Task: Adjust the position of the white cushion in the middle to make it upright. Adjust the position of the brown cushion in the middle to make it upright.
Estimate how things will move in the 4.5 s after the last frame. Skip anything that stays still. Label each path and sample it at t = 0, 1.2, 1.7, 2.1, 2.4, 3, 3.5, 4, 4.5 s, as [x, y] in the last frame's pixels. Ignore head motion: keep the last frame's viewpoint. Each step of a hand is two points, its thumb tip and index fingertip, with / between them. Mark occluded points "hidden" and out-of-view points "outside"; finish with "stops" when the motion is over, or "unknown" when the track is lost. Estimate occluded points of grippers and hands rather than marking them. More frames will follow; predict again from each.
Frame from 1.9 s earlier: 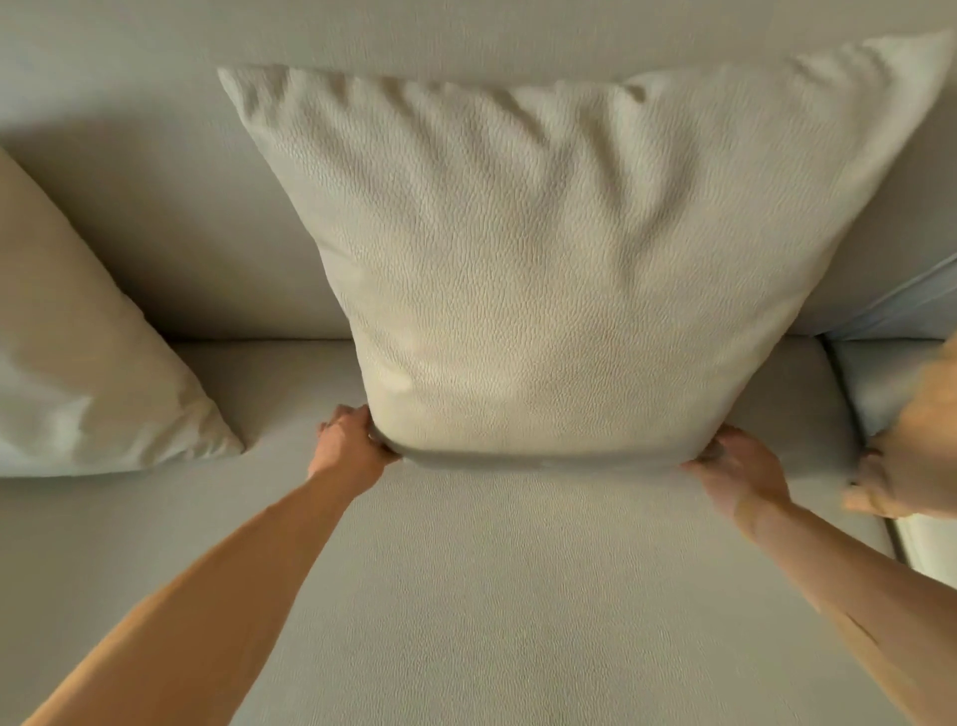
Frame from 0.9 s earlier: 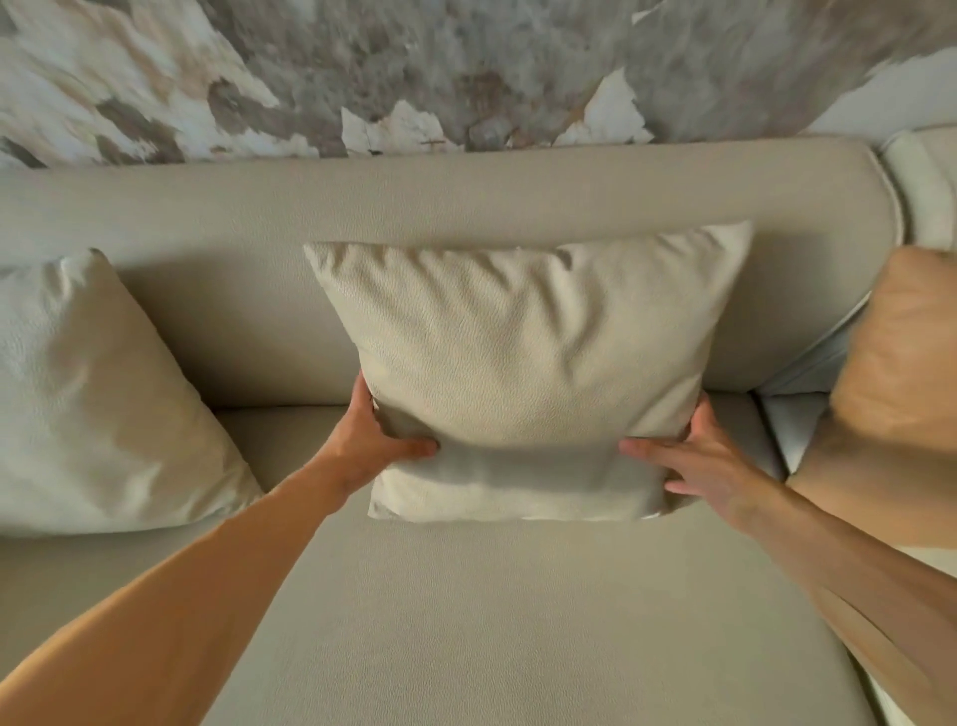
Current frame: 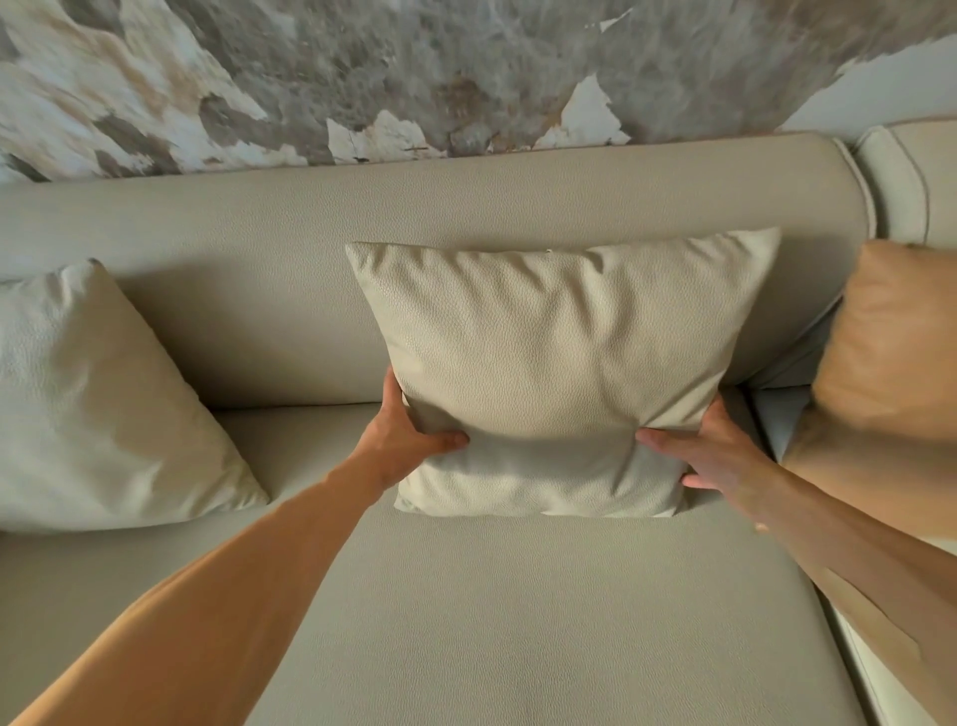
left hand: [475, 441]/[415, 360] [472, 434]/[399, 364] [370, 456]/[305, 317] outside unknown
right hand: [636, 429]/[678, 374] [653, 425]/[712, 376] [636, 450]/[700, 340] outside unknown

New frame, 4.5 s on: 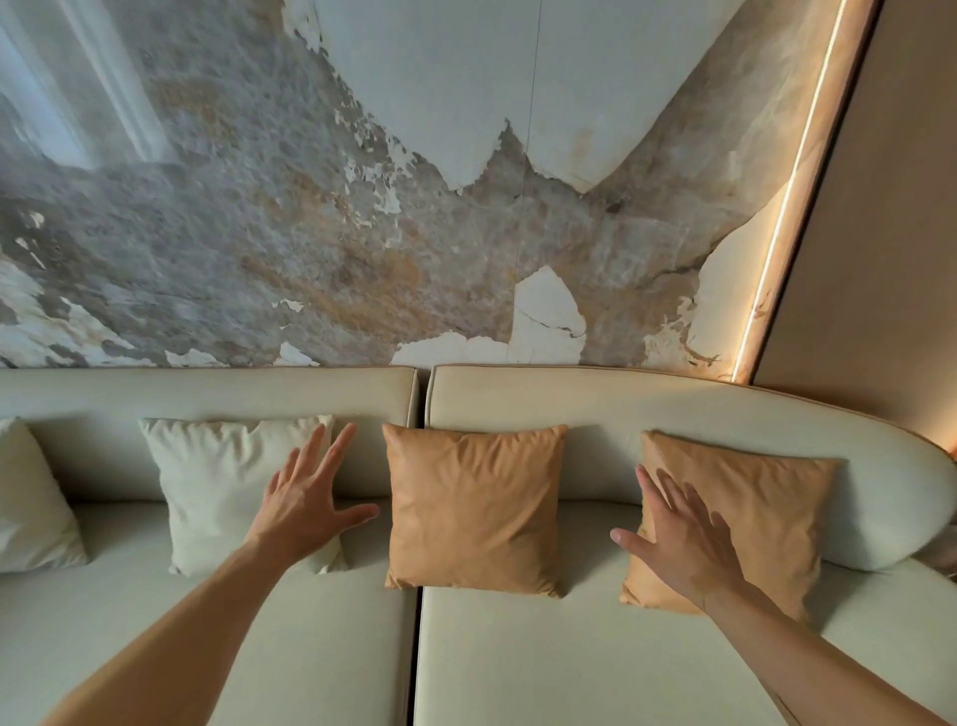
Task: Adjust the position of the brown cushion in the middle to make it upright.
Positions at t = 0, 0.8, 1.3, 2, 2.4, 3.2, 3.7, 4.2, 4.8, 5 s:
brown leather cushion: [476, 509] [477, 496] [486, 494] [520, 498] [518, 497] [518, 496] [520, 485] [522, 475] [519, 497] [519, 499]
left hand: [375, 509]/[346, 423] [423, 529]/[397, 480] [438, 524]/[420, 499] [468, 525]/[450, 492] [437, 444]/[432, 436] [429, 431]/[427, 427] [427, 594]/[432, 574] [429, 571]/[424, 573] [459, 520]/[422, 467] [472, 495]/[435, 447]
right hand: [611, 522]/[640, 461] [518, 523]/[553, 491] [526, 517]/[554, 489] [561, 520]/[590, 494] [595, 445]/[617, 436] [606, 438]/[617, 437] [581, 596]/[589, 583] [601, 582]/[610, 586] [565, 520]/[604, 486] [564, 502]/[595, 472]

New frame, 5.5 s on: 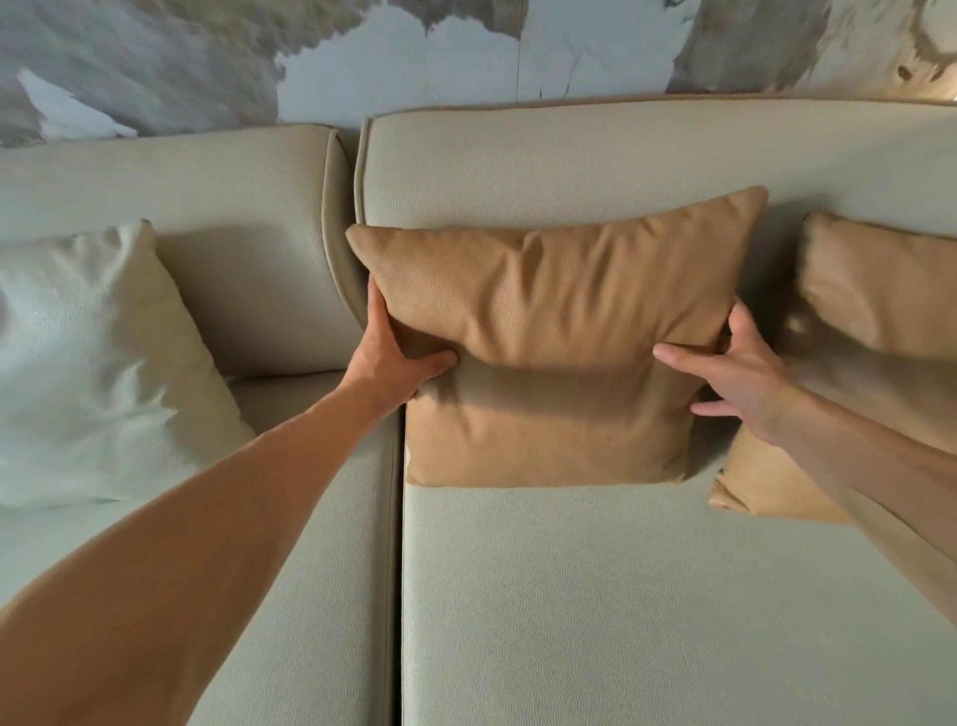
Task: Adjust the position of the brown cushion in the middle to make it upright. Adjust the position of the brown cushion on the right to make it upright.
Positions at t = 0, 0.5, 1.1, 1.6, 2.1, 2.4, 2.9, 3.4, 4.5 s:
brown leather cushion: [553, 352] [554, 354] [524, 354] [523, 354] [534, 351] [563, 346] [560, 350] [560, 362] [560, 362]
left hand: [456, 360]/[383, 267] [453, 358]/[374, 269] [414, 361]/[341, 272] [400, 375]/[335, 280] [440, 387]/[367, 279] [459, 382]/[393, 274] [448, 380]/[378, 280] [304, 458]/[187, 182] unknown
right hand: [651, 347]/[704, 293] [657, 346]/[714, 294] [617, 345]/[684, 289] [616, 336]/[709, 283] [624, 338]/[700, 288] [653, 338]/[725, 285] [649, 336]/[725, 283] [633, 434]/[687, 271] unknown

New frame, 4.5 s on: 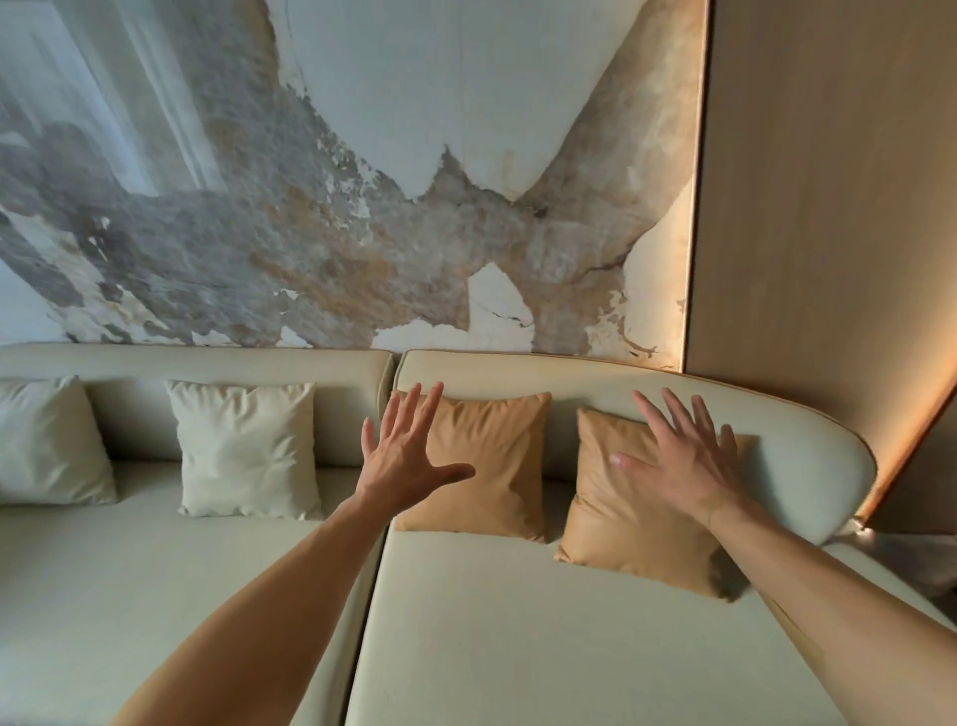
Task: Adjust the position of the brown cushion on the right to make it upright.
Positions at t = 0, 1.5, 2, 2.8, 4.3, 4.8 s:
brown leather cushion: [650, 506] [650, 506] [650, 506] [643, 503] [706, 491] [699, 488]
left hand: [477, 467]/[438, 379] [672, 455]/[636, 371] [646, 461]/[614, 398] [624, 489]/[598, 430] [637, 408]/[639, 405] [613, 461]/[614, 461]
right hand: [615, 449]/[641, 388] [899, 495]/[929, 442] [794, 485]/[812, 452] [696, 506]/[739, 464] [822, 454]/[833, 455] [804, 526]/[798, 516]

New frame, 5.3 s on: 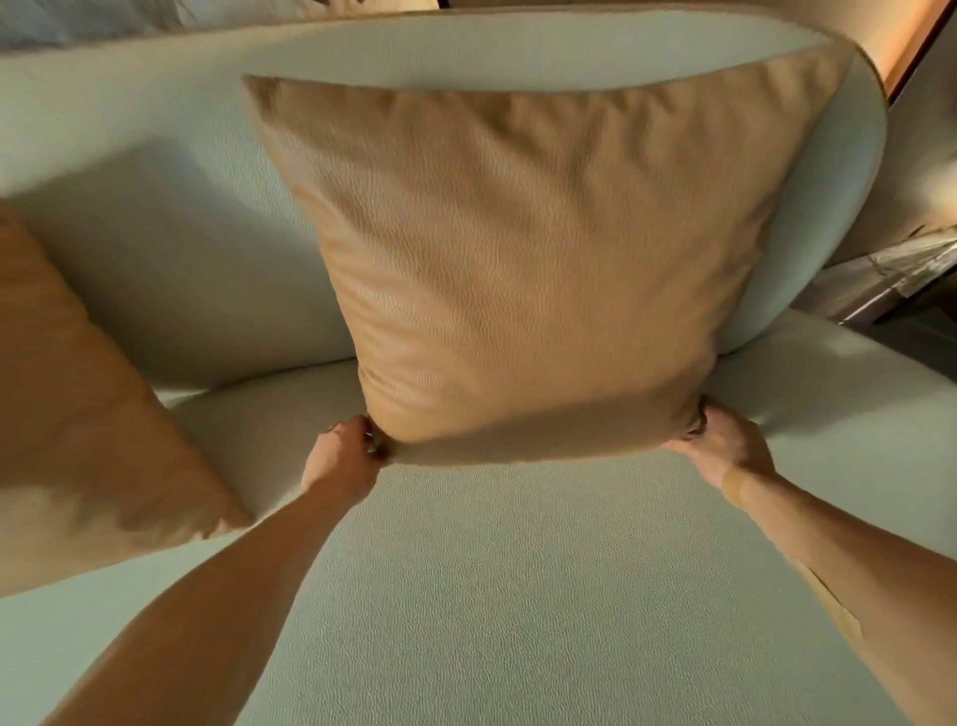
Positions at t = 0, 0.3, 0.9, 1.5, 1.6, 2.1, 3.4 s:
brown leather cushion: [538, 269] [533, 281] [557, 305] [548, 315] [554, 312] [600, 320] [599, 321]
left hand: [388, 455]/[377, 443] [372, 473]/[364, 461] [388, 476]/[389, 419] [439, 342]/[352, 221] [448, 335]/[364, 214] [494, 343]/[406, 223] [467, 387]/[411, 230]
right hand: [649, 440]/[671, 424] [660, 446]/[681, 435] [685, 478]/[702, 434] [676, 336]/[727, 257] [689, 333]/[743, 253] [730, 338]/[783, 274] [735, 342]/[796, 258]

